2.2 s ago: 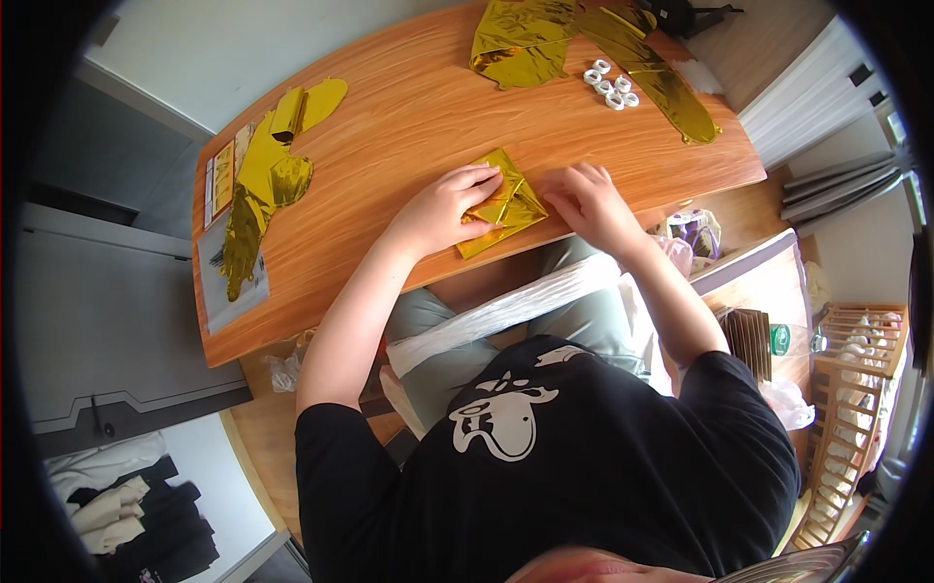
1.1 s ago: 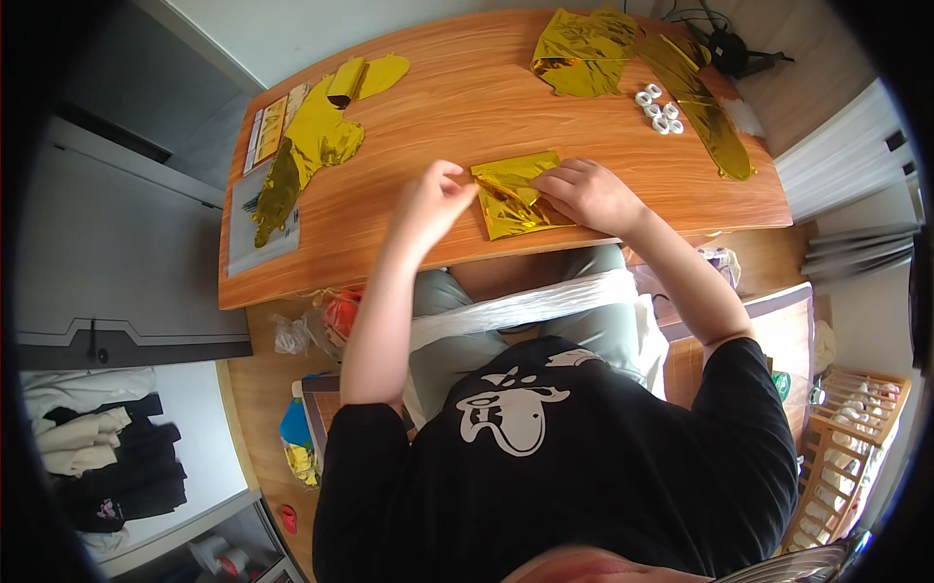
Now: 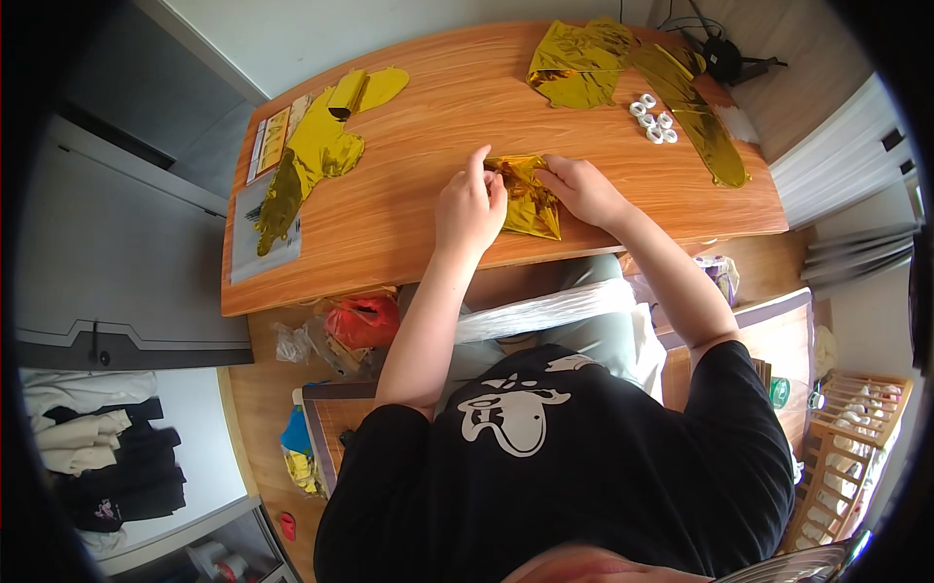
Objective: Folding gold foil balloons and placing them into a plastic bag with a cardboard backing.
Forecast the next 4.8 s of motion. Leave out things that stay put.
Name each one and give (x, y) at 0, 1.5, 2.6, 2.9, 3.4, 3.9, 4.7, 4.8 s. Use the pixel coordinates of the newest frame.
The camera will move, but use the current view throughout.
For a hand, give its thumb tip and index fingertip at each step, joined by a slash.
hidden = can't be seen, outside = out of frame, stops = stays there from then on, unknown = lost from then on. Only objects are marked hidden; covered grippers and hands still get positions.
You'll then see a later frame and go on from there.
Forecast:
folded gold foil balloon: (522, 195) (510, 198) (506, 210) (507, 210) (507, 200) (510, 200) (514, 208) (514, 208)
left hand: (495, 182)/(489, 151) (481, 210)/(469, 191) (478, 265)/(467, 232) (483, 256)/(468, 219) (496, 266)/(483, 234) (497, 280)/(483, 241) (259, 155)/(249, 167) (266, 153)/(257, 167)
right hand: (538, 175)/(538, 173) (529, 217)/(514, 197) (500, 215)/(479, 209) (499, 215)/(481, 210) (514, 238)/(499, 215) (506, 274)/(495, 225) (515, 275)/(502, 239) (517, 277)/(505, 239)

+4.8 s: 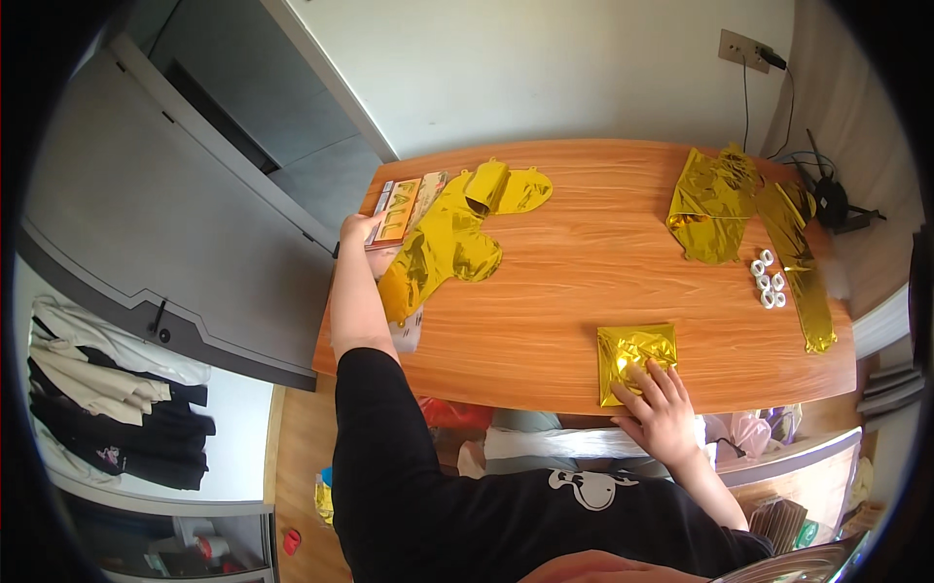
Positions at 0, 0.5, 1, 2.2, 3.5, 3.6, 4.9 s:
folded gold foil balloon: (636, 361) (636, 361) (652, 376) (774, 410) (648, 356) stops
printed cardboard backing card: (403, 208) (395, 203) (392, 130) (645, 360) stops
small white ribbon roll: (766, 299) (766, 299) (766, 299) (734, 320) hidden hidden hidden
left hand: (385, 212)/(372, 221) (372, 200)/(365, 207) (367, 174)/(368, 164) (718, 319)/(718, 309) (637, 371)/(652, 322) (636, 376)/(650, 325) (618, 402)/(640, 333)
right hand: (617, 420)/(618, 386) (618, 419)/(618, 384) (646, 420)/(635, 401) (787, 415)/(792, 402) (671, 340)/(674, 310) (664, 345)/(665, 316) (622, 370)/(648, 316)

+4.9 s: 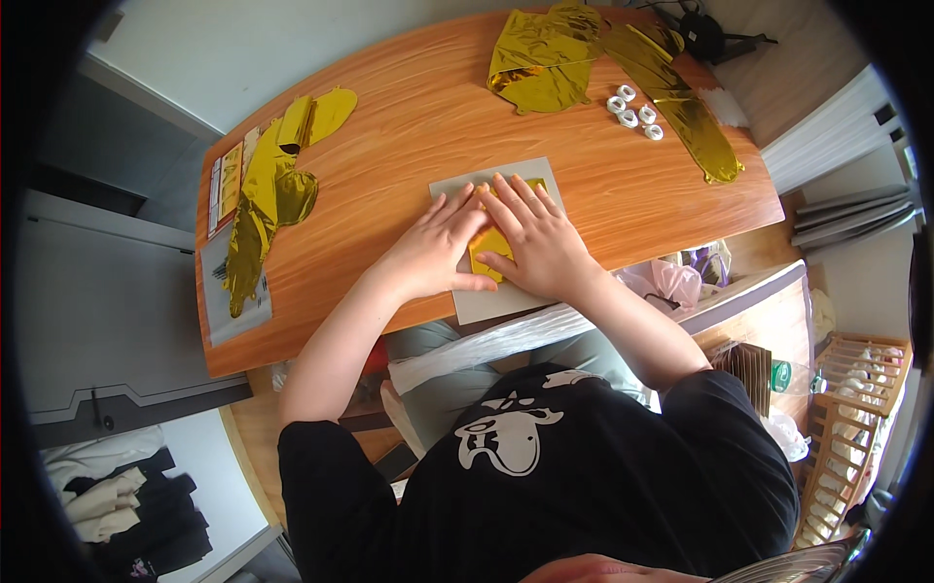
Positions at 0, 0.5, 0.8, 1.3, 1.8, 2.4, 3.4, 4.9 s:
left hand: (492, 291)/(492, 209) (491, 299)/(463, 200) (476, 261)/(457, 182) (462, 192)/(465, 191) (462, 192)/(463, 197) (463, 192)/(457, 198) (486, 241)/(480, 188) (486, 291)/(488, 202)
right hand: (481, 255)/(491, 188) (478, 277)/(490, 195) (477, 287)/(492, 193) (473, 286)/(490, 189) (471, 284)/(489, 188) (472, 286)/(481, 189) (475, 284)/(483, 189) (469, 258)/(475, 176)

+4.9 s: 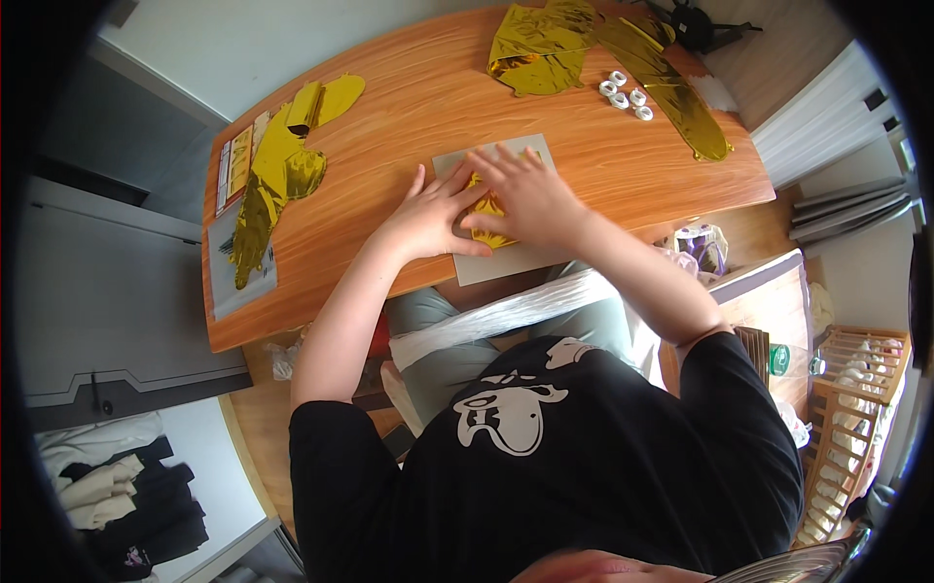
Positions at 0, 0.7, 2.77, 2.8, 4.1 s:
folded gold foil balloon: (499, 207) (519, 189) (507, 191) (507, 191) (521, 183)
printed cardboard backing card: (499, 208) (499, 208) (499, 208) (499, 208) (517, 195)
clear plastic bag: (242, 267) (242, 267) (152, 270) (174, 256) (395, 234)
left hand: (487, 261)/(489, 177) (494, 257)/(465, 137) (154, 337)/(163, 316) (168, 326)/(178, 306) (467, 283)/(455, 203)

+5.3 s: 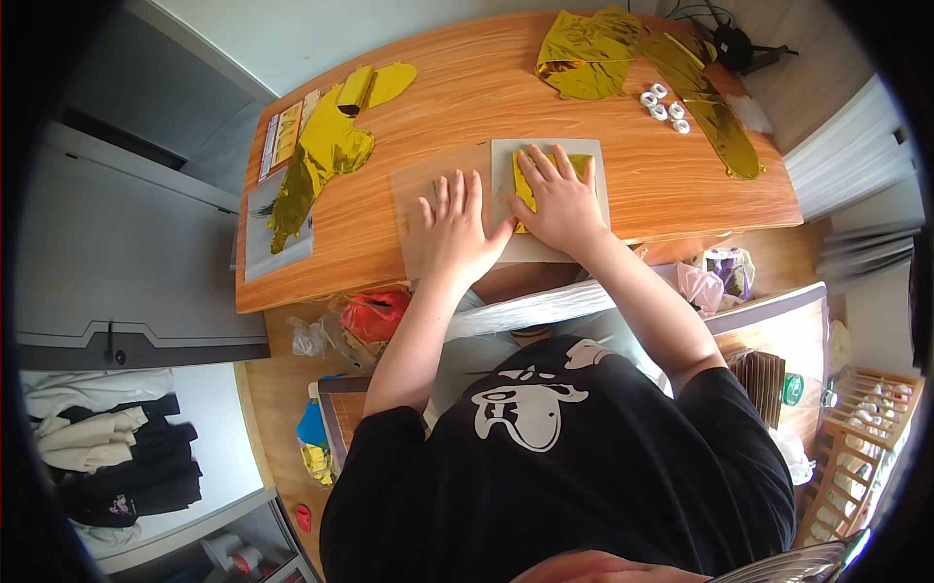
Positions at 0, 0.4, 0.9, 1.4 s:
folded gold foil balloon: hidden (545, 190) (526, 188) (526, 189)

